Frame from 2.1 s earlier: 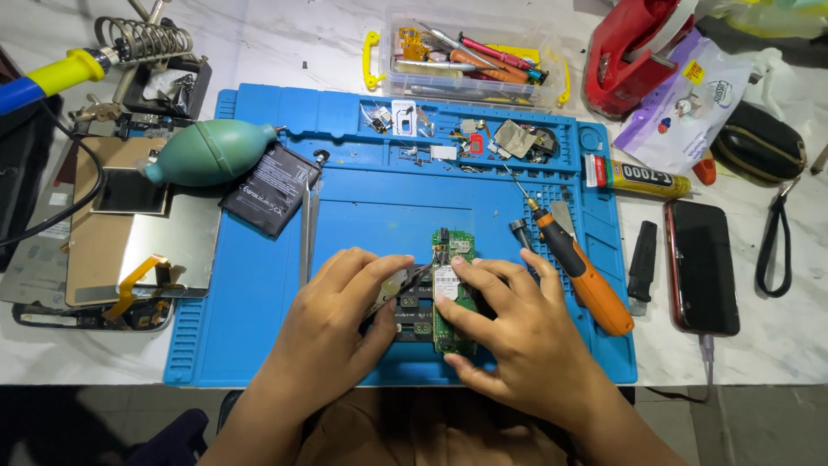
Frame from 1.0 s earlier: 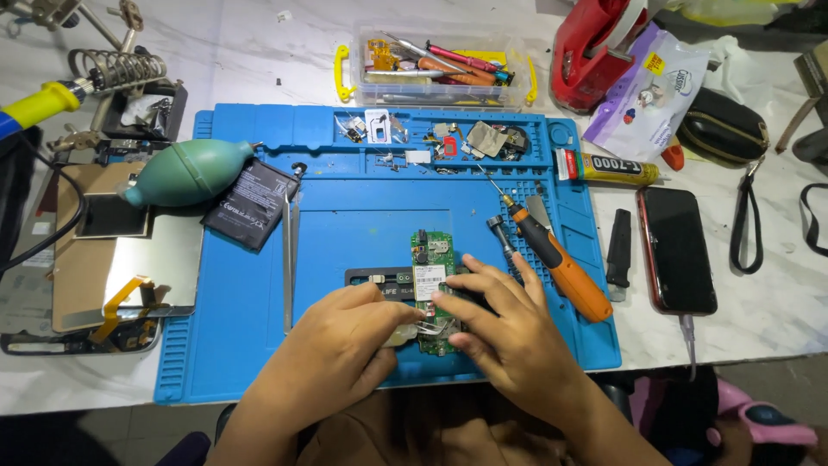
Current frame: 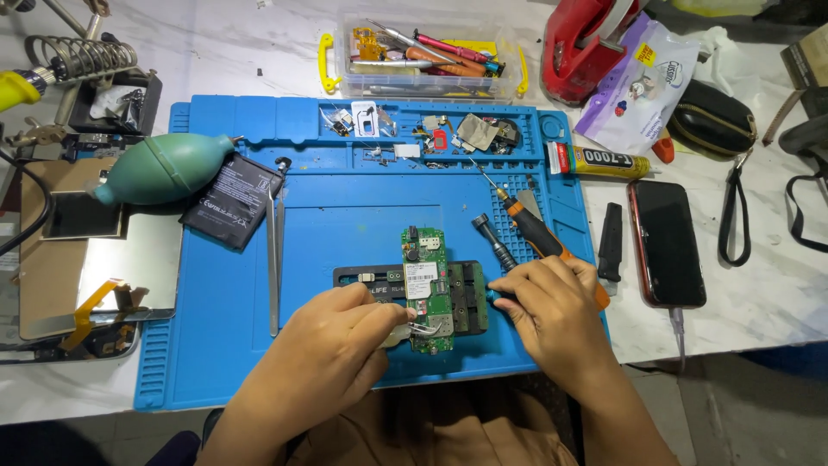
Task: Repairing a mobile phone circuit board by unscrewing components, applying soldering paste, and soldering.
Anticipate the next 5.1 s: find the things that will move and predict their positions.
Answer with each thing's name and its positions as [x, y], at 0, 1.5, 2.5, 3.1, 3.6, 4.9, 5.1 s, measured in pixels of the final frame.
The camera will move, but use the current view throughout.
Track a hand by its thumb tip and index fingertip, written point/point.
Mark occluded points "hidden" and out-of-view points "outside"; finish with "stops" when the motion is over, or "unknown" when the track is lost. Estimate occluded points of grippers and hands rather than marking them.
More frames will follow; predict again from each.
curved metal tweezers: [422, 328] [423, 323] [422, 322] [430, 325] [443, 333] stops
left hand: [373, 342]/[400, 323] [378, 335]/[402, 322] [379, 334]/[403, 320] [381, 333]/[425, 299] [403, 334]/[434, 313] [414, 330]/[442, 309] [414, 332]/[441, 309]
right hand: [497, 297]/[493, 291] [478, 327]/[459, 310] [499, 292]/[493, 282] [507, 301]/[452, 309] [505, 307]/[453, 311] [501, 299]/[496, 283] [501, 294]/[496, 287]

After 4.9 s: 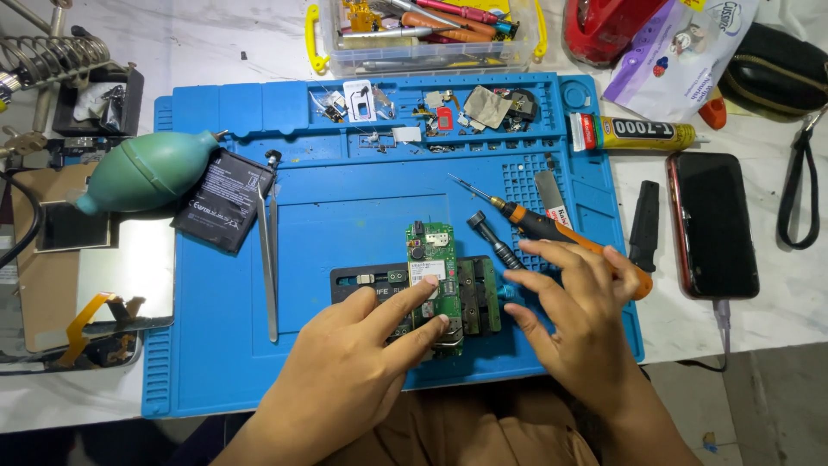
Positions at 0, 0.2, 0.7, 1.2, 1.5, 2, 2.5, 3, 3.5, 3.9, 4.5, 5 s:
yellowish solder paste syringe: hidden hidden hidden hidden hidden hidden hidden [400, 362] [344, 349] [285, 335] [391, 333] [389, 379]
curved metal tweezers: [448, 339] [449, 339] [447, 339] [447, 340] [447, 340] [447, 341] [447, 340] [439, 341] [399, 357] [354, 403] outside outside
left hand: [412, 341]/[442, 318] [412, 343]/[441, 318] [409, 342]/[439, 319] [408, 341]/[440, 320] [408, 342]/[439, 321] [404, 343]/[438, 321] [405, 343]/[440, 322] [371, 359]/[434, 319] [368, 313]/[399, 278] [298, 351]/[320, 273] [356, 332]/[376, 300] [362, 389]/[390, 320]
right hand: [512, 301]/[506, 283] [512, 295]/[506, 287] [507, 297]/[503, 287] [511, 292]/[505, 284] [510, 293]/[506, 286] [508, 295]/[509, 285] [510, 296]/[511, 287] [525, 284]/[532, 270] [456, 417]/[438, 389] [370, 407]/[359, 389] outside outside

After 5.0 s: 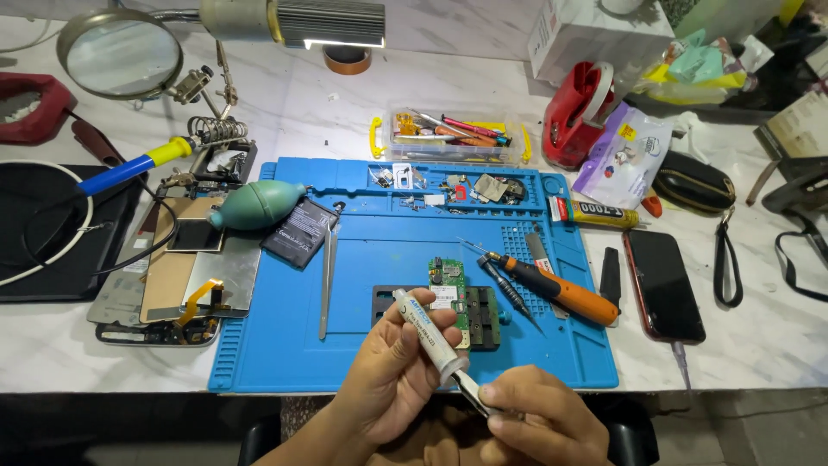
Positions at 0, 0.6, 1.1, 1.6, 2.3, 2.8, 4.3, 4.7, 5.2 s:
yellowish solder paste syringe: [427, 333] [431, 359] [436, 360] [393, 314] [438, 337] stops
curved metal tweezers: [479, 401] hidden hidden [479, 369] [545, 335] [510, 351] [496, 380] stops
left hand: [412, 329]/[428, 298] [426, 365]/[436, 341] [439, 366]/[440, 342] [403, 326]/[409, 298] [432, 341]/[436, 327] [428, 334]/[436, 332] [433, 334]/[434, 333] stops
right hand: [484, 426]/[493, 418] [477, 382]/[463, 382] [466, 381]/[458, 395] [486, 374]/[473, 372] [556, 336]/[563, 332] [540, 365]/[540, 355] [499, 393]/[497, 384] [502, 392]/[501, 385] [509, 393]/[505, 386]

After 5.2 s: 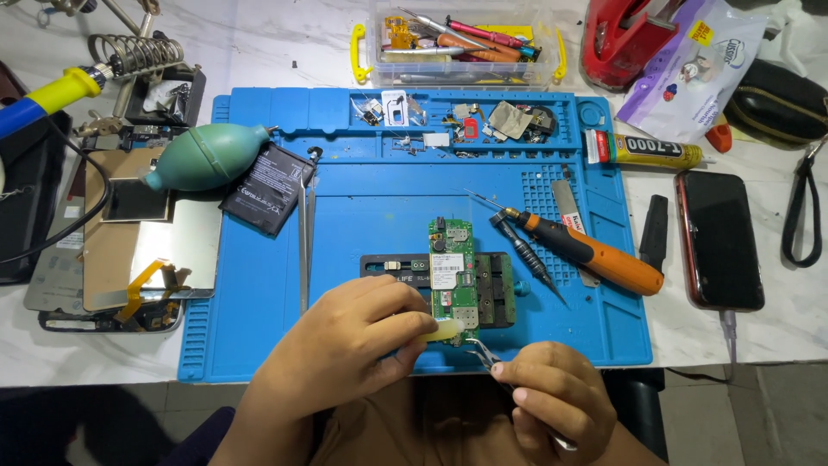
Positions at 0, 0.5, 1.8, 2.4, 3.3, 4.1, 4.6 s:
curved metal tweezers: [515, 391] [514, 383] [527, 366] [526, 367] [528, 368] [532, 369] [518, 364]
right hand: [523, 407]/[520, 398] [520, 401]/[518, 385] [535, 377]/[530, 364] [535, 382]/[527, 364] [542, 381]/[533, 366] [545, 379]/[536, 366] [529, 378]/[522, 363]

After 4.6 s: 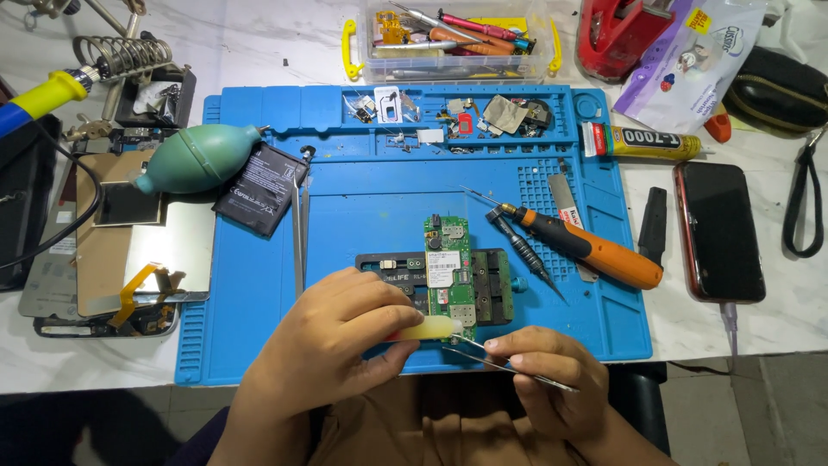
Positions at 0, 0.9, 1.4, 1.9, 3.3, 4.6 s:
curved metal tweezers: [512, 364] [511, 370] [512, 380] [514, 358] [485, 386] [464, 412]
left hand: [418, 333]/[416, 325] [419, 336]/[419, 327] [417, 334]/[417, 329] [417, 338]/[416, 330] [415, 341]/[413, 331] [415, 351]/[412, 338]
right hand: [523, 377]/[516, 363] [526, 386]/[513, 370] [523, 390]/[514, 392] [519, 368]/[516, 362] [501, 417]/[525, 431] [451, 435]/[473, 433]

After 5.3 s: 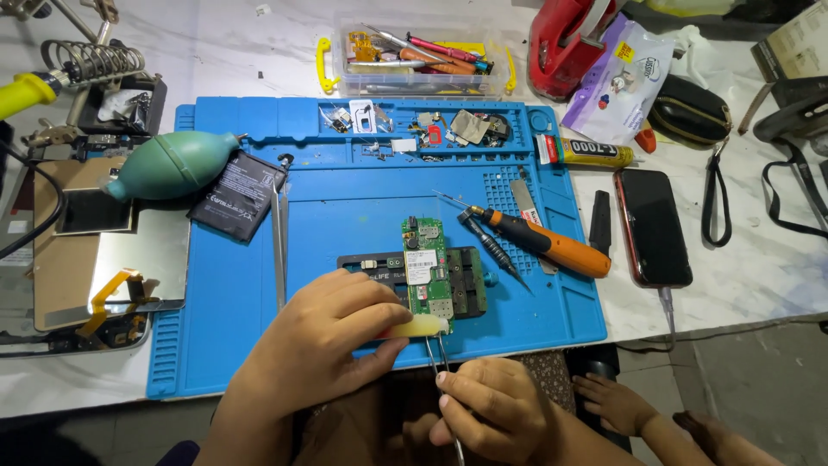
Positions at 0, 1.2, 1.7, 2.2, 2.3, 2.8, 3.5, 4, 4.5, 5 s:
yellowish solder paste syringe: [413, 326] [408, 322] [412, 327] [402, 324] [404, 325] [406, 316] [396, 299] stops
curved metal tweezers: [448, 395] [510, 348] [497, 375] [464, 389] [460, 386] [456, 380] [482, 367] [474, 373] [481, 380] [492, 377]
left hand: [410, 333]/[404, 323] [405, 330]/[399, 322] [406, 334]/[402, 324] [399, 330]/[393, 321] [399, 327]/[393, 321] [404, 322]/[399, 312] [392, 312]/[376, 301] [394, 314]/[380, 303] [395, 314]/[379, 303] [389, 313]/[370, 305]
right hand: [430, 420]/[445, 405] [532, 357]/[533, 350] [506, 392]/[515, 387] [473, 419]/[476, 415] [471, 422]/[474, 420] [461, 428]/[456, 431] [507, 381]/[523, 377] [484, 391]/[503, 386] [489, 397]/[505, 394] [511, 409]/[531, 404]

